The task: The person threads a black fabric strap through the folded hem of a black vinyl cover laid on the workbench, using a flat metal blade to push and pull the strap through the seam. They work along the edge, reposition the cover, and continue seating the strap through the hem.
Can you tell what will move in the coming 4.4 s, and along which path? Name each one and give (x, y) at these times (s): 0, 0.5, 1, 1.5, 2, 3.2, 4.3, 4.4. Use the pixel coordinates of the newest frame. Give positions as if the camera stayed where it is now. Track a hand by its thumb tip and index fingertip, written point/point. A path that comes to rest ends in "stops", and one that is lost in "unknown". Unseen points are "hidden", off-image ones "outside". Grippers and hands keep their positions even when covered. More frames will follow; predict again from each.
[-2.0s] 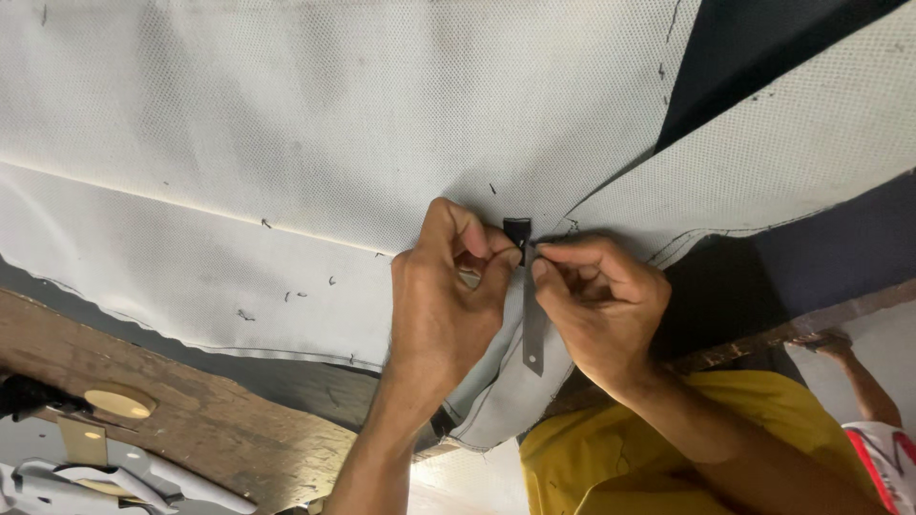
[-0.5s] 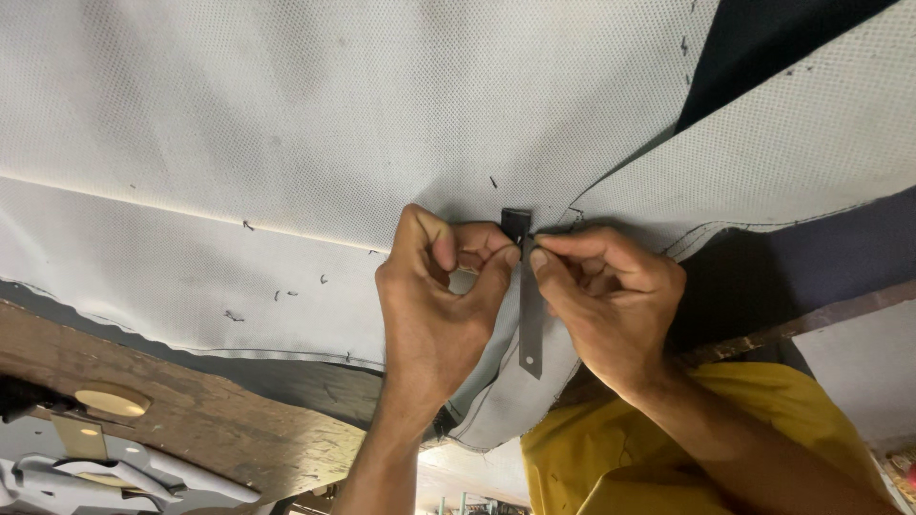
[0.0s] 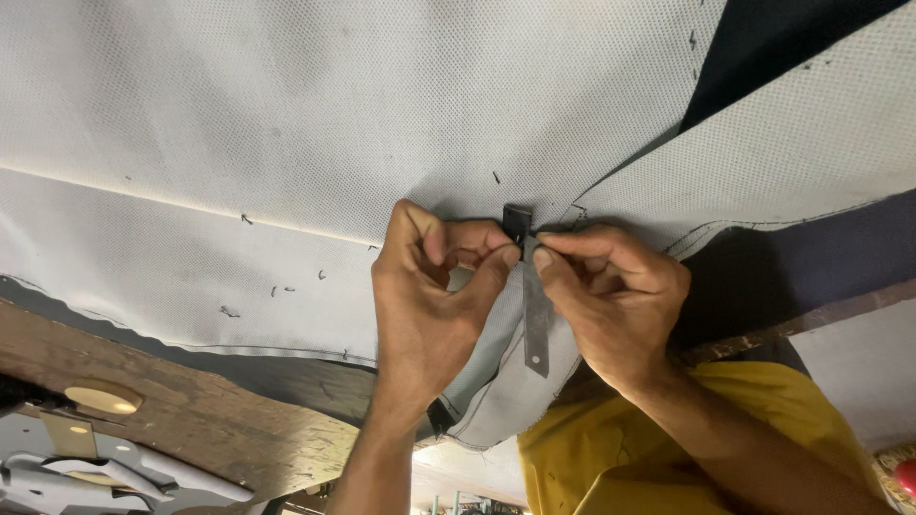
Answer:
flat metal blade: (535, 312) (539, 308) (532, 300) (569, 307) (577, 296) (631, 307) hidden hidden
black vinyl cover: (713, 175) (714, 177) (713, 179) (716, 174) (728, 168) (739, 137) (801, 142) (802, 118)
left hand: (507, 248)/(446, 253) (500, 250)/(437, 248) (494, 255)/(429, 252) (506, 248)/(468, 245) (521, 245)/(485, 230) (440, 477)/(441, 446) (718, 340)/(691, 286) (744, 342)/(719, 293)
right hand: (547, 252)/(548, 239) (545, 254)/(548, 236) (541, 249)/(546, 229) (580, 258)/(585, 242) (592, 241)/(598, 229) (635, 260)/(627, 244) outside/(896, 298) outside

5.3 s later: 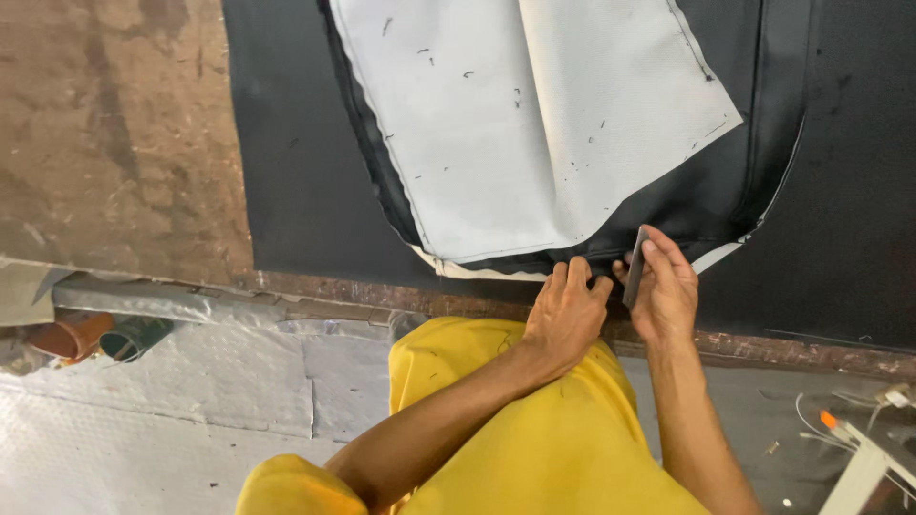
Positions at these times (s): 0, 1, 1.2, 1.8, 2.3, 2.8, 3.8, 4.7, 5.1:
flat metal blade: (634, 267) (572, 263) (560, 277) (559, 290) (561, 290) (553, 292) (574, 280) (562, 292) (557, 295)
black vinyl cover: (644, 129) (600, 109) (589, 114) (586, 127) (584, 132) (581, 134) (590, 132) (582, 141) (578, 143)
left hand: (595, 301)/(602, 285) (550, 252)/(543, 237) (545, 256)/(538, 241) (544, 258)/(528, 244) (539, 254)/(519, 243) (536, 256)/(514, 242) (550, 278)/(548, 264) (540, 267)/(522, 247) (537, 266)/(520, 246)
right hand: (647, 245)/(644, 231) (580, 235)/(578, 226) (565, 250)/(565, 242) (554, 259)/(554, 255) (553, 259)/(553, 255) (550, 262)/(550, 256) (572, 247)/(571, 244) (552, 259)/(553, 259) (550, 266)/(550, 263)

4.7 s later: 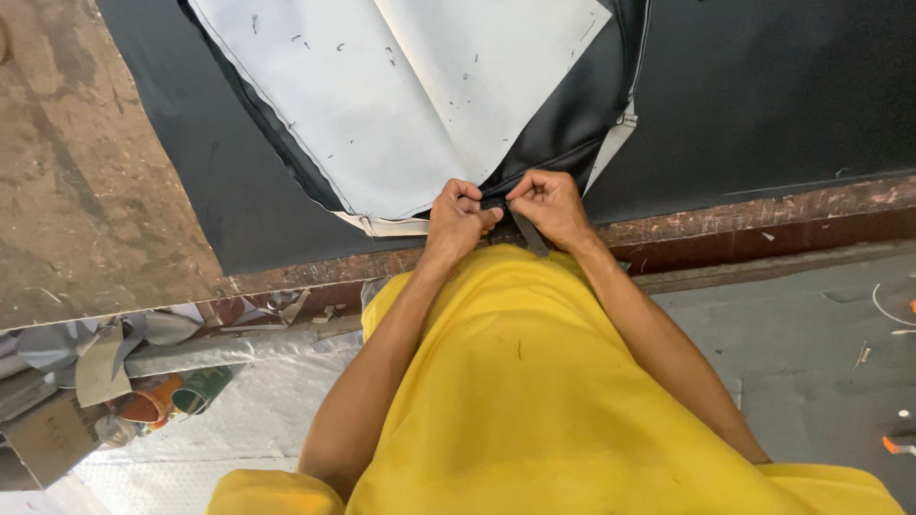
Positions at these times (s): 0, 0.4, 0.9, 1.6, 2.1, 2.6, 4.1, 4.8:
flat metal blade: (528, 229) (525, 233) (522, 235) (518, 234) (516, 235) (519, 231) (511, 235) (505, 232)
black vinyl cover: (508, 74) (505, 78) (504, 82) (502, 87) (503, 88) (502, 86) (497, 90) (495, 92)
left hand: (501, 211)/(478, 196) (496, 210)/(475, 196) (495, 208)/(469, 197) (489, 208)/(461, 201) (487, 207)/(457, 201) (482, 206)/(455, 200) (475, 202)/(448, 197) (469, 203)/(442, 199)

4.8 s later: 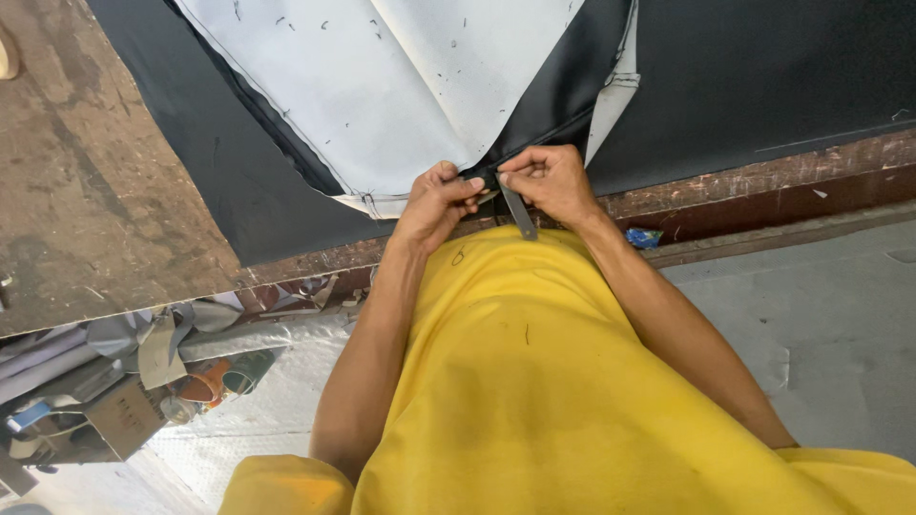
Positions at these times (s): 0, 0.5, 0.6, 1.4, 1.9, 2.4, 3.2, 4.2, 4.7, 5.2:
flat metal blade: (517, 207) (545, 186) (547, 177) (545, 189) (531, 204) (528, 213) (521, 209) (536, 202) (561, 196) (563, 192)
black vinyl cover: (498, 57) (507, 57) (509, 57) (519, 55) (517, 52) (514, 60) (513, 58) (516, 57) (522, 46) (527, 33)
left hand: (478, 179)/(450, 177) (513, 189)/(495, 162) (517, 198)/(494, 165) (490, 180)/(490, 179) (491, 179)/(494, 183) (479, 173)/(482, 179) (476, 173)/(478, 179) (476, 179)/(474, 177) (480, 195)/(482, 172) (486, 174)/(469, 162)
right hand: (504, 176)/(503, 171) (535, 152)/(529, 145) (544, 144)/(539, 137) (532, 154)/(527, 147) (515, 174)/(517, 173) (508, 183)/(510, 172) (504, 179)/(507, 170) (522, 172)/(524, 154) (547, 159)/(546, 145) (552, 153)/(548, 140)

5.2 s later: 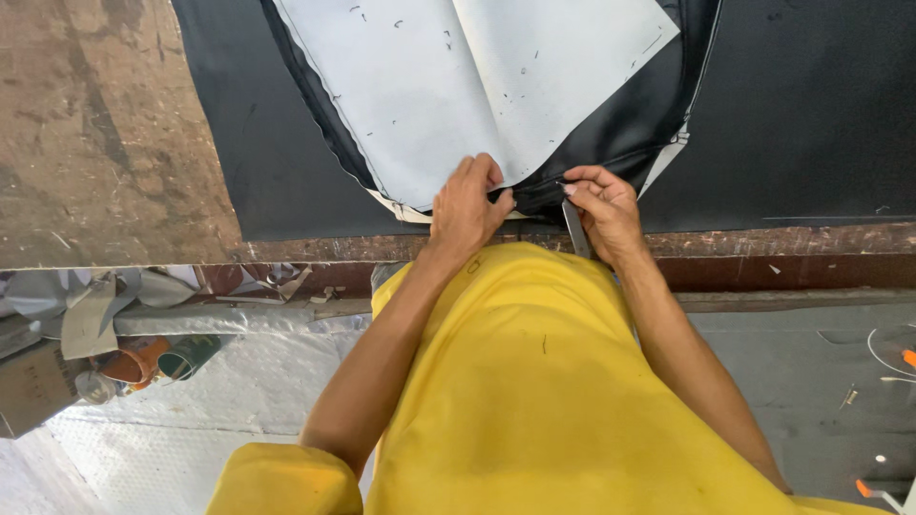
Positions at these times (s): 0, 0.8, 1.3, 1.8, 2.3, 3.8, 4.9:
flat metal blade: (574, 225) (578, 203) (580, 191) (578, 204) (656, 185) (658, 37) (647, 50)
white fabric panel: (465, 57) (465, 57) (436, 54) (436, 72) (432, 49) outside outside
black vinyl cover: (572, 74) (572, 53) (562, 54) (566, 66) outside stops
left hand: (508, 194)/(494, 180) (443, 177)/(451, 167) (418, 182)/(418, 178) (427, 224)/(421, 217) (358, 93)/(295, 53) outside outside
right hand: (570, 187)/(568, 174) (578, 171)/(577, 160) (578, 153)/(576, 142) (576, 171)/(571, 161) (660, 152)/(651, 135) (604, 17)/(605, 18) (593, 39)/(597, 41)

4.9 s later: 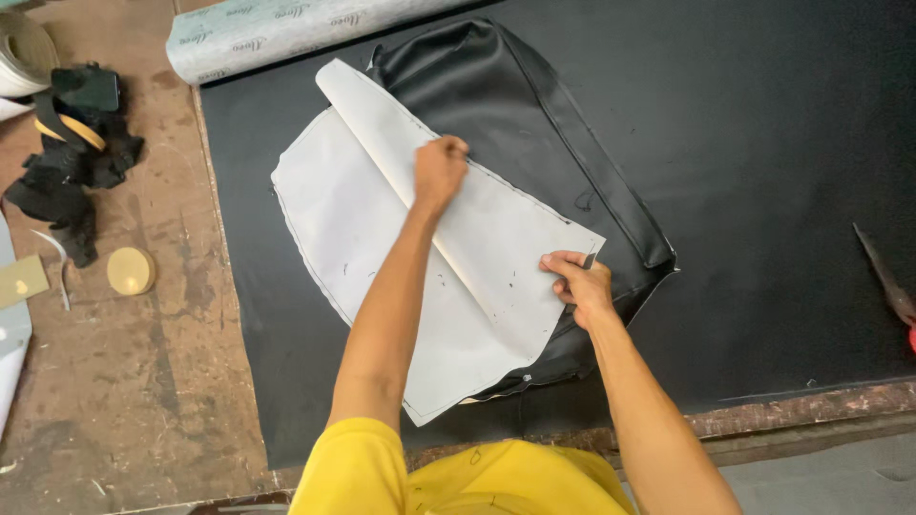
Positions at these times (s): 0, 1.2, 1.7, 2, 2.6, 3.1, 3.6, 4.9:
left hand: (469, 143)/(471, 143) (468, 155)/(466, 150) (448, 112)/(443, 117) (460, 156)/(458, 151) (423, 129)/(413, 116) (398, 110)/(396, 112) (361, 91)/(347, 69) (532, 251)/(531, 237)

